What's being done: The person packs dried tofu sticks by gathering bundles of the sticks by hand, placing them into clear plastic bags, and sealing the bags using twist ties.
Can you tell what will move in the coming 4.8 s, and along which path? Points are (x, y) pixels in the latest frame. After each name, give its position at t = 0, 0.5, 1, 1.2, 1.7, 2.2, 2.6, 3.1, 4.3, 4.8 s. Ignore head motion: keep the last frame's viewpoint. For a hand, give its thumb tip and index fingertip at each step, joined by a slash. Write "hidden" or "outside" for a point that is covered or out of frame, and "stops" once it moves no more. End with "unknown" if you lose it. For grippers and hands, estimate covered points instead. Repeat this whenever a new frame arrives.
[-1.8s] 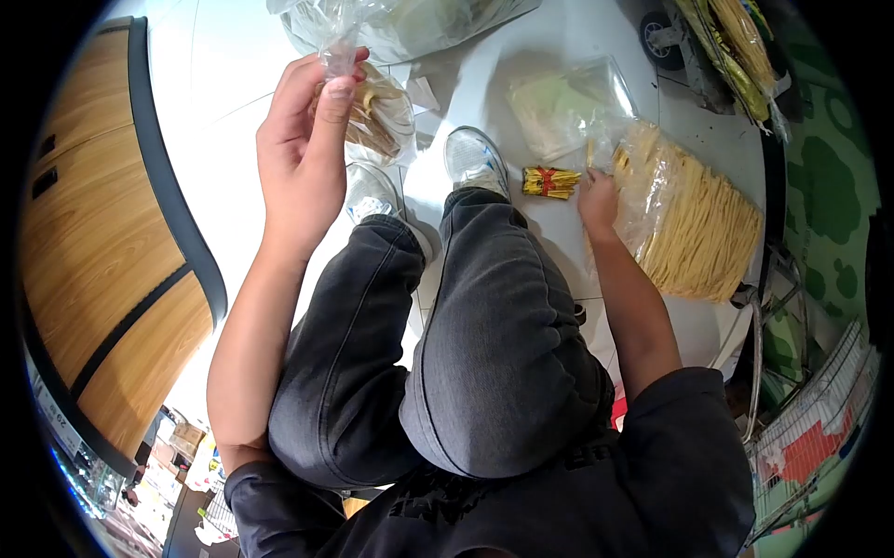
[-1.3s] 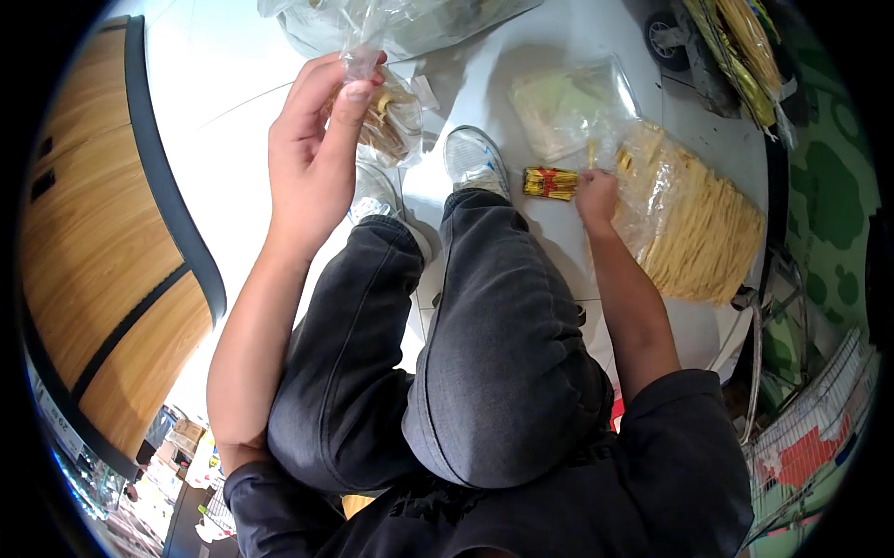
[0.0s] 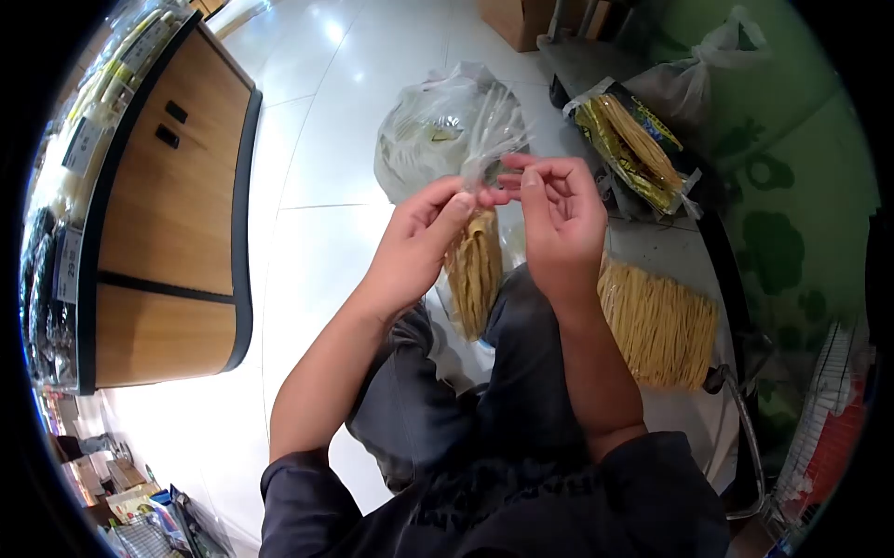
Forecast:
clear bag of dried tofu sticks: (475, 265) (444, 280) (438, 259) (446, 239) (436, 210) (440, 226) (416, 194) stops
gold twist tie: (514, 170) hidden hidden hidden (462, 235) (428, 209) (422, 205) (431, 210) hidden (426, 187)
left hand: (467, 192)/(486, 204) (446, 202)/(469, 213) (454, 219)/(466, 219) (460, 219)/(462, 207) (461, 213)/(445, 200) (442, 203)/(445, 189) (431, 203)/(421, 191) (435, 197)/(437, 191) (420, 194)/(424, 194) (417, 188)/(421, 185)
right hand: (526, 173)/(524, 168) (505, 182)/(488, 150) (496, 220)/(450, 187) (480, 203)/(453, 185) (493, 185)/(468, 175) (441, 171)/(433, 181) (437, 177)/(428, 179) (442, 183)/(434, 185) (440, 176)/(443, 170) (430, 191)/(437, 176)

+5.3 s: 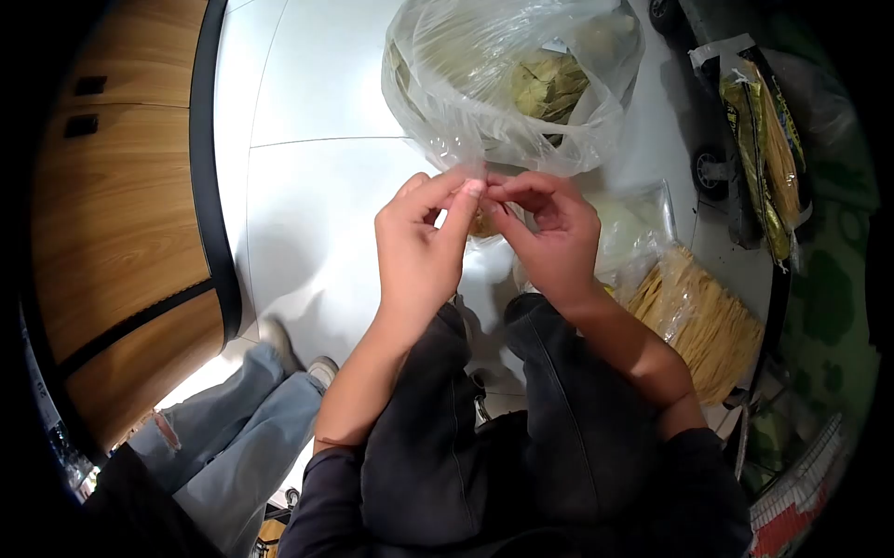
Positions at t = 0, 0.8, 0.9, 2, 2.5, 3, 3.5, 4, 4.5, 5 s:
clear bag of dried tofu sticks: (481, 222) (476, 227) (478, 228) (486, 224) (485, 229) (485, 237) (482, 229) (483, 235) (482, 248) (488, 257)
gold twist tie: hidden hidden hidden (505, 205) (490, 203) (492, 205) (494, 208) (501, 220) (508, 231) (514, 243)
left hand: (478, 188)/(478, 172) (471, 190)/(477, 177) (471, 192)/(477, 182) (471, 218)/(466, 214) (470, 205)/(459, 198) (474, 209)/(457, 219) (469, 204)/(461, 191) (476, 211)/(460, 221) (473, 226)/(455, 230) (476, 234)/(464, 251)
right hand: (488, 206)/(500, 180) (487, 215)/(485, 193) (488, 219)/(487, 197) (515, 217)/(509, 192) (516, 213)/(507, 200) (498, 209)/(498, 215) (511, 214)/(508, 198) (503, 208)/(496, 217) (509, 230)/(507, 215) (512, 224)/(503, 240)

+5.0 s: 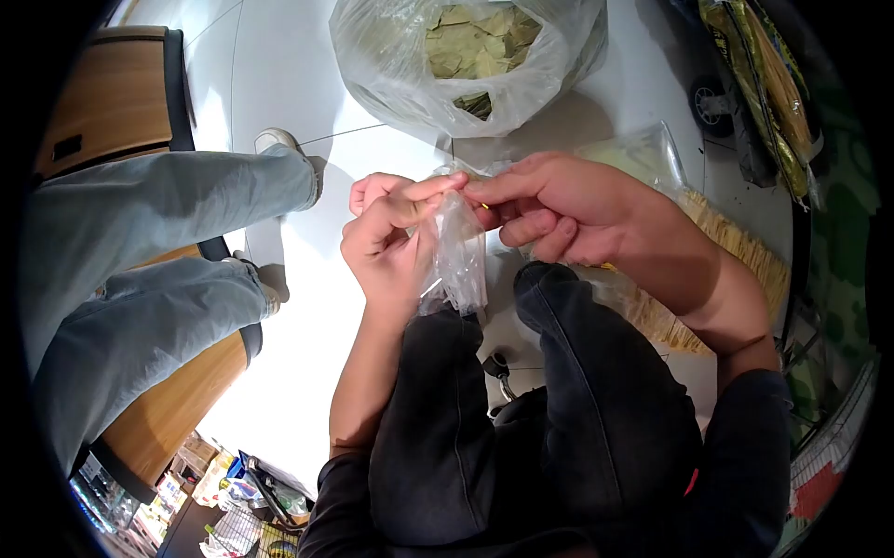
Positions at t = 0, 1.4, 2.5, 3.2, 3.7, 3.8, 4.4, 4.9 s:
clear bag of dried tofu sticks: (458, 223) (473, 188) (470, 184) (500, 226) (480, 203) (483, 201) (493, 215) (497, 206)
gold twist tie: (481, 204) (495, 217) (490, 217) (549, 239) (586, 228) (590, 225) (585, 245) (577, 238)
left hand: (442, 201)/(430, 222) (471, 231)/(472, 214) (482, 233)/(489, 221) (509, 262)/(525, 199) (543, 263)/(559, 224) (551, 261)/(560, 224) (565, 257)/(567, 241) (554, 256)/(563, 241)
right hand: (472, 182)/(468, 203) (491, 203)/(491, 227) (506, 218)/(506, 208) (552, 256)/(555, 253) (582, 245)/(586, 257) (587, 241)/(591, 258) (583, 239)/(592, 249) (602, 237)/(589, 218)

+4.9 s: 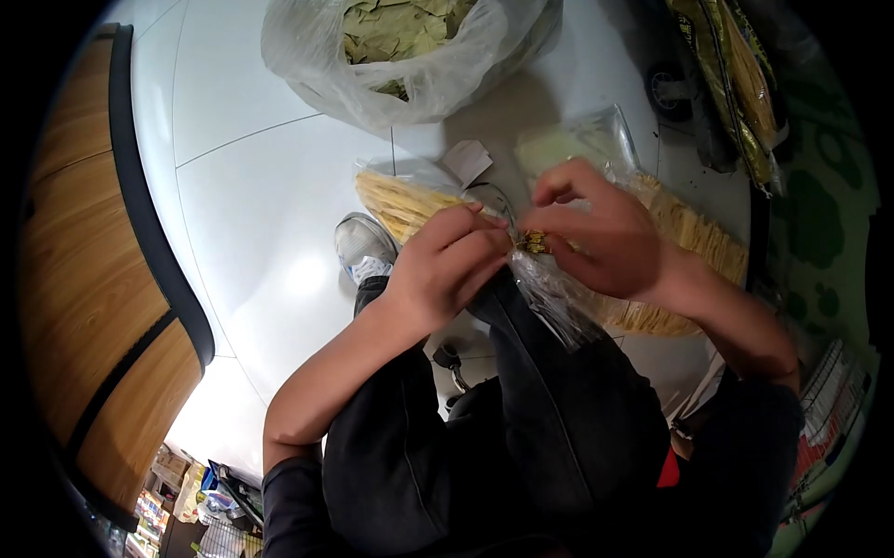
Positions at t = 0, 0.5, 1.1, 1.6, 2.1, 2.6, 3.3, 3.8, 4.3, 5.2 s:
clear bag of dried tofu sticks: (430, 209) (420, 210) (429, 220) (434, 223) (433, 223) (428, 218) (440, 229) (457, 205) (588, 178) (717, 204)
gold twist tie: (520, 243) (503, 251) (510, 257) (517, 262) (502, 264) (498, 247) (510, 245) (517, 244) (650, 247) (776, 248)
left hand: (495, 260)/(505, 246) (492, 265)/(489, 253) (492, 279)/(475, 295) (488, 276)/(480, 282) (487, 274)/(476, 276) (487, 272)/(467, 272) (493, 306)/(489, 293) (472, 272)/(472, 266) (608, 290)/(663, 247) (662, 235)/(736, 161)
right hand: (548, 239)/(533, 221) (522, 252)/(520, 243) (513, 279)/(521, 284) (536, 270)/(526, 252) (526, 273)/(551, 262) (521, 272)/(509, 258) (524, 281)/(537, 293) (526, 235)/(529, 248) (546, 270)/(565, 127) (720, 262)/(732, 167)

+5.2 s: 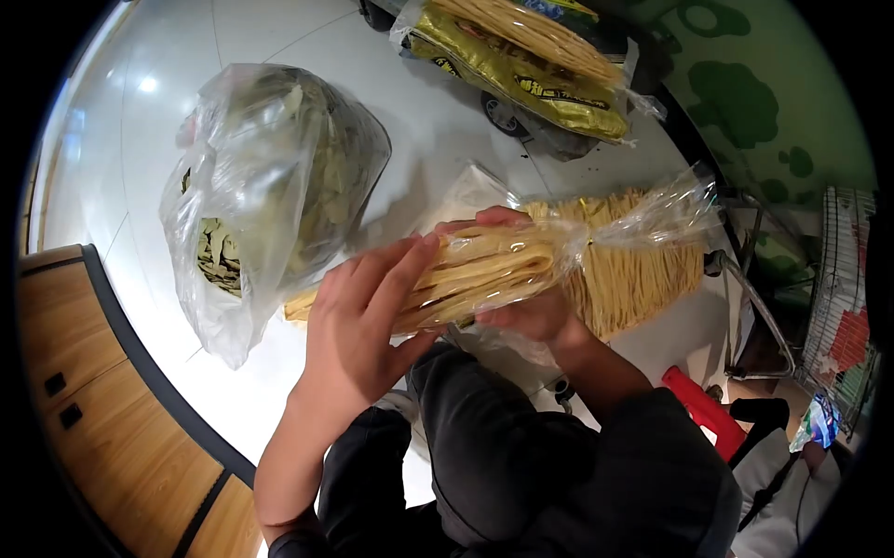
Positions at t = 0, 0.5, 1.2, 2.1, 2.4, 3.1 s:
clear bag of dried tofu sticks: (454, 276) (507, 284) (525, 282) (463, 295) (456, 300) (440, 306)
clear bag of dried tofu sticks: (538, 35) (538, 35) (538, 35) (539, 35) (560, 44) (581, 50)
left hand: (427, 328)/(429, 240) (451, 331)/(460, 258) (473, 341)/(481, 268) (435, 343)/(440, 270) (427, 346)/(433, 271) (415, 354)/(417, 280)
right hand: (478, 324)/(475, 215) (586, 308)/(539, 205) (585, 246)/(556, 223) (637, 97)/(636, 90) (647, 105)/(637, 105) (667, 94)/(650, 98)

